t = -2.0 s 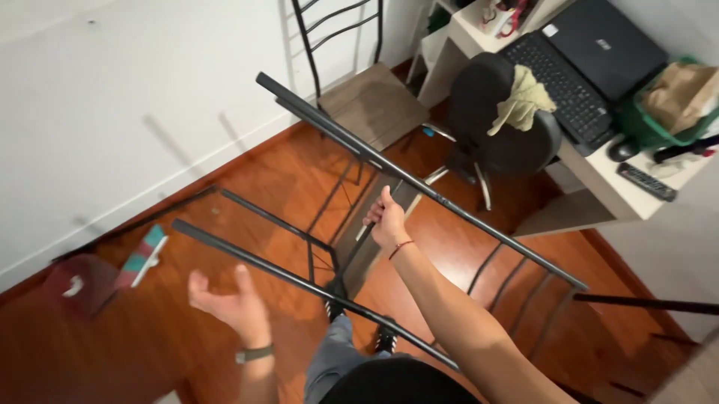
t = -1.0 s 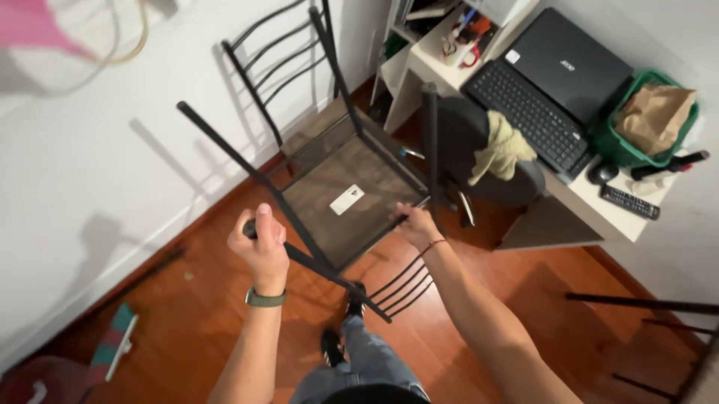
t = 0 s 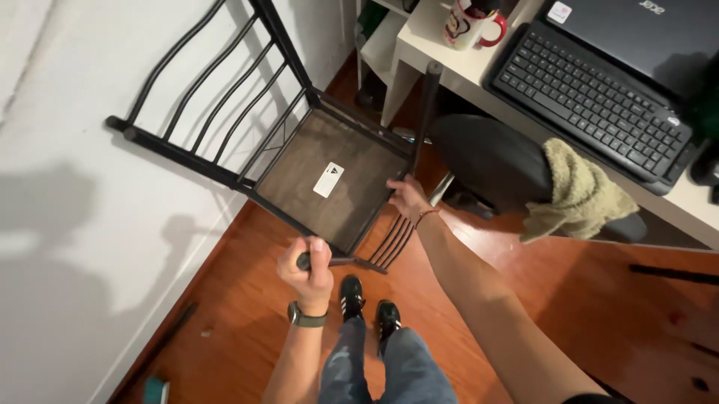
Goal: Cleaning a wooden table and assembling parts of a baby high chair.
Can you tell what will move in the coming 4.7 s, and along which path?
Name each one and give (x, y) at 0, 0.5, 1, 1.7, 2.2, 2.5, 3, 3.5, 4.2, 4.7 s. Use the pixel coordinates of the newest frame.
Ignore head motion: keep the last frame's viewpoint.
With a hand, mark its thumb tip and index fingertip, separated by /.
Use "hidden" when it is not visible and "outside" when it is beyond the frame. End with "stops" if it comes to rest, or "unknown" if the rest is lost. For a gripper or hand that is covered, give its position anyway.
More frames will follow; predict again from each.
black metal chair with wooden seat: (330, 182) (329, 184) (339, 175) (331, 162) stops
wooden table: (676, 275) (676, 275) (676, 275) (676, 275) (676, 275) (676, 275) (676, 275) (676, 275) outside outside
left hand: (317, 240)/(321, 255) (323, 247)/(317, 266) (362, 237)/(354, 250) (380, 261)/(366, 240) outside outside outside outside outside outside
right hand: (391, 183)/(392, 174) (387, 191)/(391, 174) (391, 182)/(396, 166) (394, 229)/(394, 207) outside outside outside outside outside outside

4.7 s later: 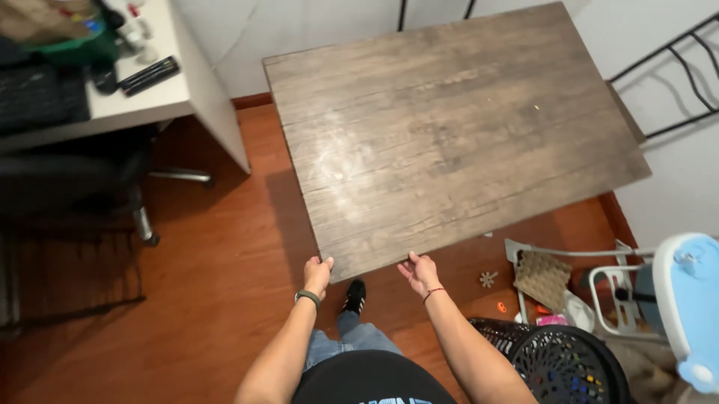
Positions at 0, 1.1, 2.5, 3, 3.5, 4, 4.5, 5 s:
wooden table: (444, 135) (388, 267) outside outside outside outside outside outside
left hand: (331, 260)/(326, 260) outside outside outside outside outside outside outside
right hand: (409, 249)/(409, 250) (409, 370)/(405, 368) outside outside outside outside outside outside

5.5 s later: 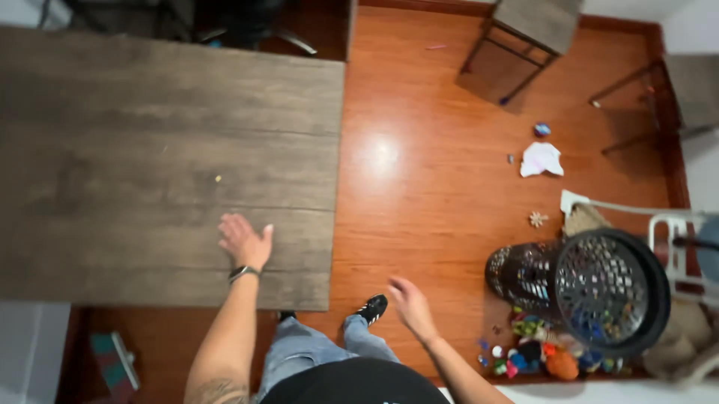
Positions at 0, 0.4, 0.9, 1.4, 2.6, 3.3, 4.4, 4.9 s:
left hand: (269, 227)/(234, 214) (236, 240)/(207, 219) (253, 224)/(262, 205) (375, 212)/(383, 199) outside outside outside outside
right hand: (393, 287)/(394, 279) (262, 264)/(256, 237) (264, 228)/(267, 212) (384, 214)/(381, 206) outside/(402, 1) outside outside outside

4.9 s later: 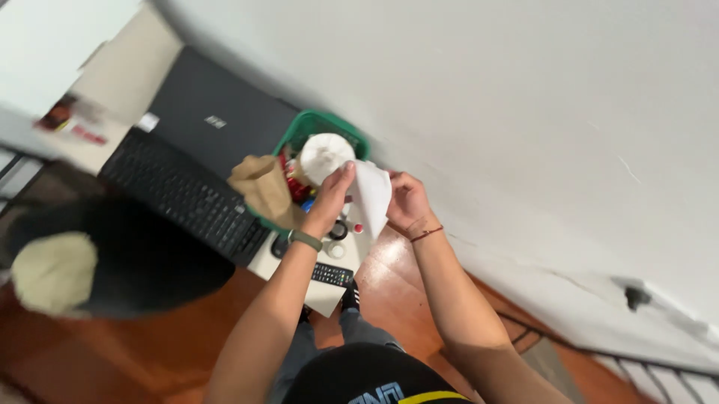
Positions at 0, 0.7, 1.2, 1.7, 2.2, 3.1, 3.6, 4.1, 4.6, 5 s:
white paper napkin: (372, 195) (120, 362) outside outside outside outside outside outside outside outside
left hand: (355, 173)/(361, 169) (134, 363)/(134, 347) outside outside outside outside outside outside outside outside
right hand: (391, 182)/(379, 178) (136, 370)/(99, 363) outside outside outside outside outside outside outside outside

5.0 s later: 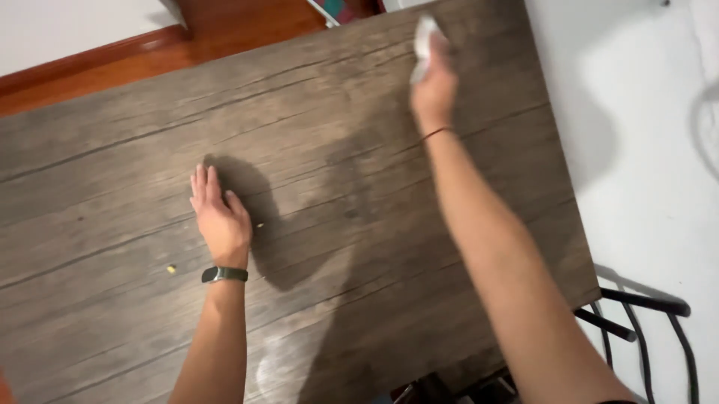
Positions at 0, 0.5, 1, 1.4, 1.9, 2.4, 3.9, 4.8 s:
white paper napkin: (424, 47) (205, 164) (239, 205) (246, 250) (106, 370) (341, 333) (169, 358) (267, 228)
left hand: (229, 194)/(214, 167) (182, 233)/(169, 205) (130, 304)/(113, 281) (81, 358)/(50, 331) (92, 397)/(77, 367) (230, 381)/(233, 355) outside outside
right hand: (427, 62)/(429, 33) (237, 185)/(208, 156) (244, 232)/(231, 213) (257, 271)/(254, 246) (113, 394)/(109, 368) (340, 358)/(330, 333) (176, 376)/(175, 352) (265, 243)/(262, 220)

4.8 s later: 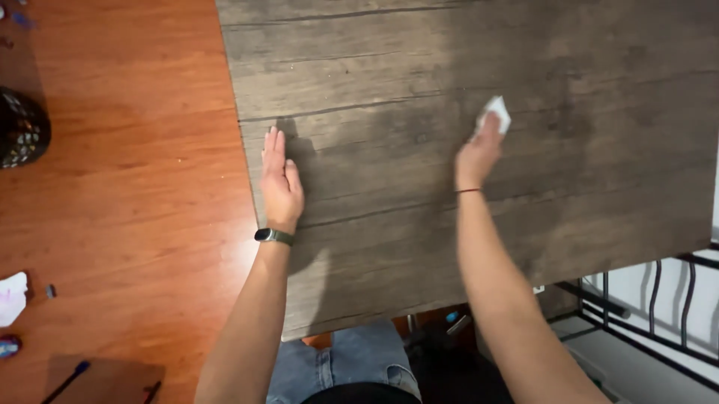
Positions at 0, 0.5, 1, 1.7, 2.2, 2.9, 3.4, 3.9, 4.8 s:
white paper napkin: (494, 116) (339, 89) (436, 60) (455, 33) (211, 35) outside (281, 78) (319, 129) (718, 15)
left hand: (287, 161)/(280, 131) (227, 153)/(203, 116) (271, 134)/(266, 94) (220, 126)/(213, 89) (199, 111)/(179, 72) (211, 42)/(194, 19) (167, 118)/(157, 99) (314, 120)/(312, 116) (539, 71)/(542, 7)
right hand: (483, 130)/(493, 107) (343, 110)/(348, 85) (423, 86)/(424, 60) (451, 44)/(460, 18) (223, 61)/(216, 26) (259, 45)/(228, 11) (283, 109)/(266, 85) (336, 136)/(338, 113) outside

